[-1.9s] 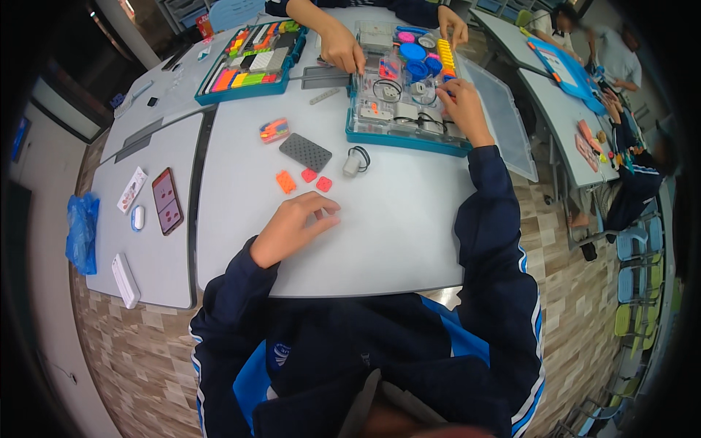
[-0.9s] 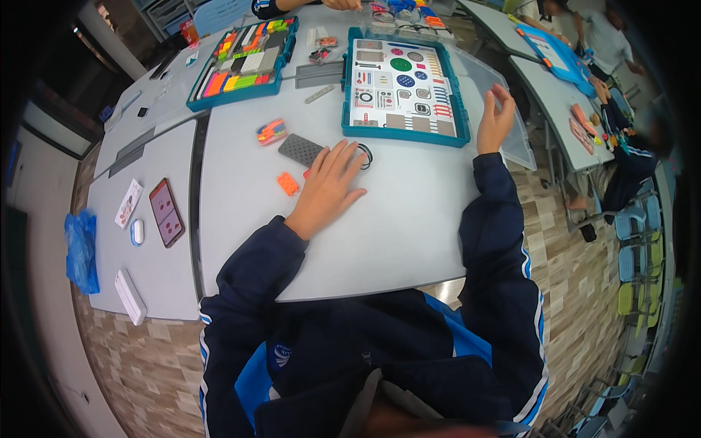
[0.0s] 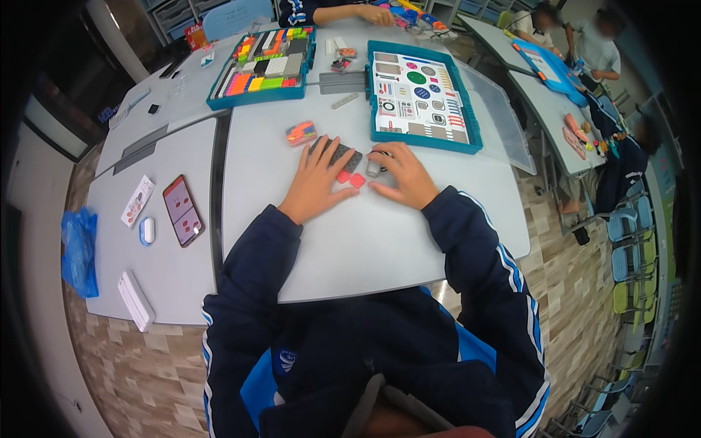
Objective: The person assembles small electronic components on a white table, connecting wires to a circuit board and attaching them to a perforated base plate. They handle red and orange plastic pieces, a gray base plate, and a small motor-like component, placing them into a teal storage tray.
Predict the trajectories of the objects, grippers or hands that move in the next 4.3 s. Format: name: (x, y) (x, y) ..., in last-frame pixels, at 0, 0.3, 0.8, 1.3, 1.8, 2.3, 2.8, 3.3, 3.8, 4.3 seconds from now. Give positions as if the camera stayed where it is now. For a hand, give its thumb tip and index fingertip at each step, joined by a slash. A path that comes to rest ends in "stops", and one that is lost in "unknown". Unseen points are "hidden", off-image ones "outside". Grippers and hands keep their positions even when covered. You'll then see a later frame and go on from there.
dark gray perforated base plate: (337, 154) (335, 154) (336, 156) (352, 142) (357, 145) (345, 146) (352, 148) (359, 141) (396, 160) (351, 172)
red plastic piece: (343, 176) hidden hidden hidden hidden (325, 168) stops
red plastic piece: (357, 181) (340, 179) (338, 174) (337, 167) (336, 161) (334, 161) (322, 151) (326, 156) (320, 150) (320, 150)
left hand: (355, 190)/(352, 152) (353, 184)/(349, 151) (336, 175)/(351, 156) (330, 172)/(345, 149) (340, 178)/(338, 150) (330, 169)/(330, 153) (320, 161)/(316, 146) (323, 163)/(318, 149) (311, 142)/(300, 121) (313, 146)/(308, 121)
right hand: (377, 179)/(374, 155) (354, 177)/(352, 151) (360, 166)/(356, 150) (357, 171)/(359, 149) (362, 167)/(365, 148) (351, 170)/(349, 155) (360, 167)/(362, 134) (389, 137)/(407, 109) (413, 133)/(390, 125) (371, 157)/(367, 137)

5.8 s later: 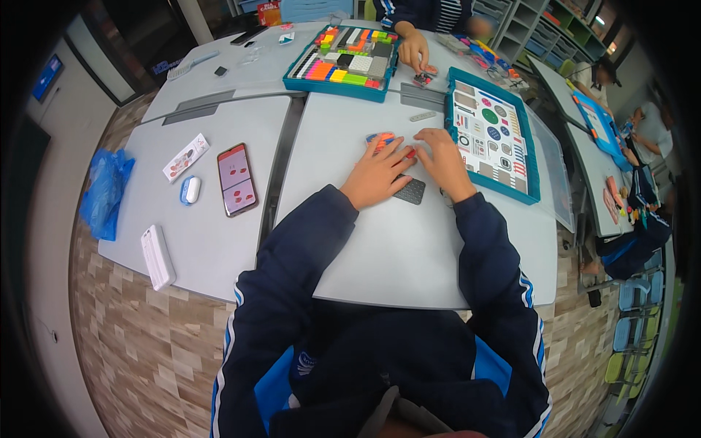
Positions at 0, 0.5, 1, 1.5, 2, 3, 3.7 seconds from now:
light gray perforated beam: (423, 116) (419, 124) (418, 133) (434, 181) (412, 164) (430, 168) (428, 177)
left hand: (409, 179)/(413, 159) (412, 182)/(412, 163) (408, 181)/(411, 163) (407, 179)/(411, 163) (406, 178)/(405, 165) (406, 218)/(426, 182) (414, 239)/(439, 201)
right hand: (421, 147)/(420, 137) (430, 133)/(427, 123) (423, 138)/(424, 134) (447, 178)/(437, 164) (412, 159)/(413, 154) (433, 182)/(432, 184) (422, 204)/(426, 202)

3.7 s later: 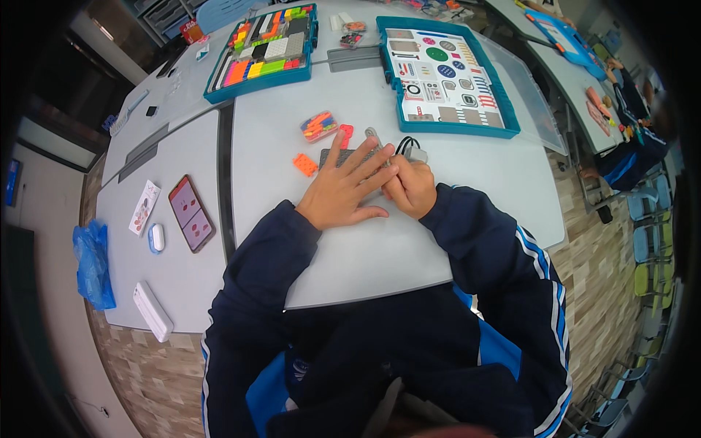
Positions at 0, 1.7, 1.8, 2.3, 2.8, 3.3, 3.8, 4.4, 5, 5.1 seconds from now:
dark gray perforated base plate: (344, 160) (344, 160) (344, 160) (344, 160) (349, 156) (337, 148) (331, 144) (347, 142) (354, 137) (353, 136)
small gray motor with black cable: (413, 152) (413, 152) (413, 152) (413, 152) (390, 145) (368, 139) (346, 133) (353, 125) (364, 118) (366, 119)
red plastic piece: (346, 131) (346, 131) (346, 131) (346, 131) (346, 131) (343, 119) (338, 120) (332, 122) hidden hidden
orange plastic block: (306, 164) (306, 164) (306, 164) (306, 164) (306, 164) hidden hidden hidden (323, 120) (325, 121)
small clear box of colorful pins: (319, 126) (319, 126) (319, 126) (319, 126) (319, 126) (319, 114) (320, 117) (327, 106) stops
light gray perforated beam: (377, 143) (362, 138) (360, 138) (362, 147) (350, 147) (340, 140) (333, 137) (338, 138) stops
left hand: (385, 215)/(397, 167) (363, 171)/(352, 138) (362, 170)/(349, 137) (362, 161)/(359, 133) (355, 156)/(355, 130) (342, 148)/(342, 118) (342, 139)/(311, 102) (295, 91)/(295, 80) (288, 95)/(290, 88) (294, 91)/(298, 86)
right hand: (380, 175)/(384, 172) (370, 151)/(371, 140) (369, 152)/(369, 141) (366, 155)/(366, 145) (375, 144)/(377, 131) (362, 156)/(368, 128) (338, 158)/(339, 113) (351, 97)/(340, 80) (360, 87)/(354, 74) (358, 93)/(350, 77)

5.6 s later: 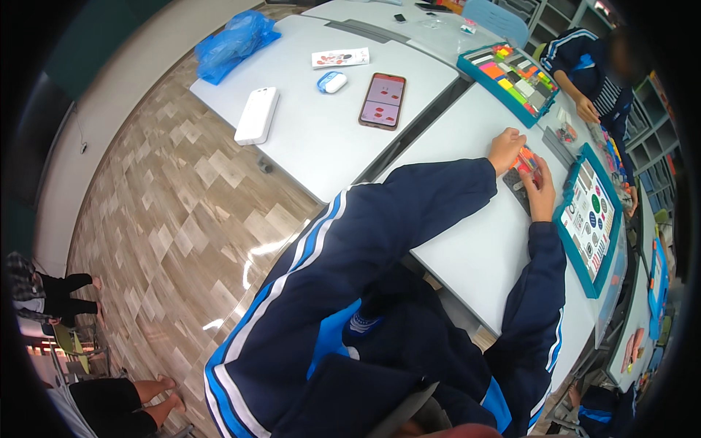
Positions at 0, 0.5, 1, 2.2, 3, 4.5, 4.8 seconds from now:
red plastic piece: hidden hidden hidden (520, 167) (519, 150) (518, 142) (517, 140)
red plastic piece: hidden hidden hidden (539, 177) (532, 174) (531, 155) (540, 152)
left hand: (524, 136)/(518, 133) (525, 142)/(521, 138) (528, 150)/(524, 141) (516, 162)/(518, 156) (520, 150)/(517, 147) (518, 139)/(516, 138) (517, 137)/(515, 137)
right hand: (522, 171)/(534, 156) (512, 177)/(522, 160) (531, 175)/(533, 166) (525, 183)/(539, 171) (528, 179)/(532, 177) (514, 167)/(523, 163) (521, 159)/(532, 155)

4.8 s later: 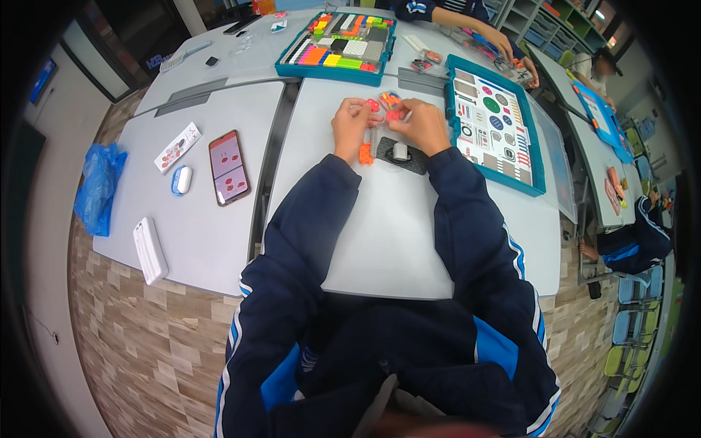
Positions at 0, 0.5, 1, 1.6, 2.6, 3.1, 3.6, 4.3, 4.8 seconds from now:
small gray motor with black cable: (401, 151) (401, 151) (401, 151) (401, 151) (401, 151) (401, 151) (401, 151) (427, 148) (436, 171)
red plastic piece: (372, 106) (375, 107) (391, 89) (392, 18) (391, 25) (391, 23) hidden hidden hidden
red plastic piece: (393, 114) (385, 108) (396, 87) (396, 19) (396, 24) (395, 23) hidden hidden hidden
left hand: (370, 104)/(369, 104) (377, 107)/(378, 103) (376, 104)/(384, 100) (381, 110)/(387, 108) (385, 118)/(389, 115) (386, 118)/(390, 114) (377, 108)/(381, 105) (384, 127)/(384, 116) (427, 181)/(427, 155)
right hand: (386, 122)/(396, 108) (381, 114)/(383, 100) (396, 85)/(400, 87) (392, 14)/(399, 23) (402, 18)/(403, 20) (401, 15)/(398, 14) (400, 89)/(396, 82) (423, 160)/(423, 138) (436, 164)/(428, 159)

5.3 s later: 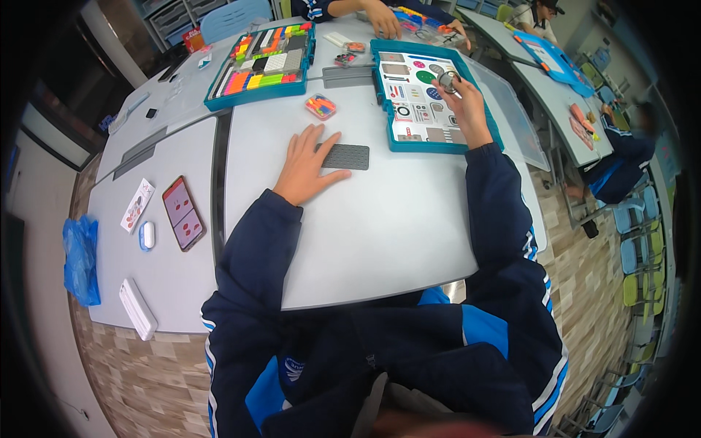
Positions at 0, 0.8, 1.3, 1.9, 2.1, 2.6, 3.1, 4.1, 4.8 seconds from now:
dark gray perforated base plate: (343, 157) (343, 157) (343, 157) (343, 157) (343, 157) (339, 143) (338, 170) stops
small gray motor with black cable: (448, 82) (394, 68) stops
light gray perforated beam: (314, 153) (314, 153) (314, 153) (314, 153) (314, 153) (337, 139) (340, 172) stops
left hand: (345, 170)/(336, 136) (348, 169)/(337, 143) (333, 175)/(313, 132) (293, 206)/(291, 150) (293, 205)/(292, 145) (294, 208)/(295, 142) (310, 200)/(308, 147) (313, 192)/(302, 164) (316, 192)/(305, 165)
right hand: (453, 76)/(445, 76) (396, 73)/(398, 70) (393, 118)/(384, 101) (418, 137)/(401, 109) (401, 159)/(387, 132) (361, 160)/(339, 133) (349, 168)/(347, 160) (347, 63)/(354, 63) (336, 66)/(342, 61)

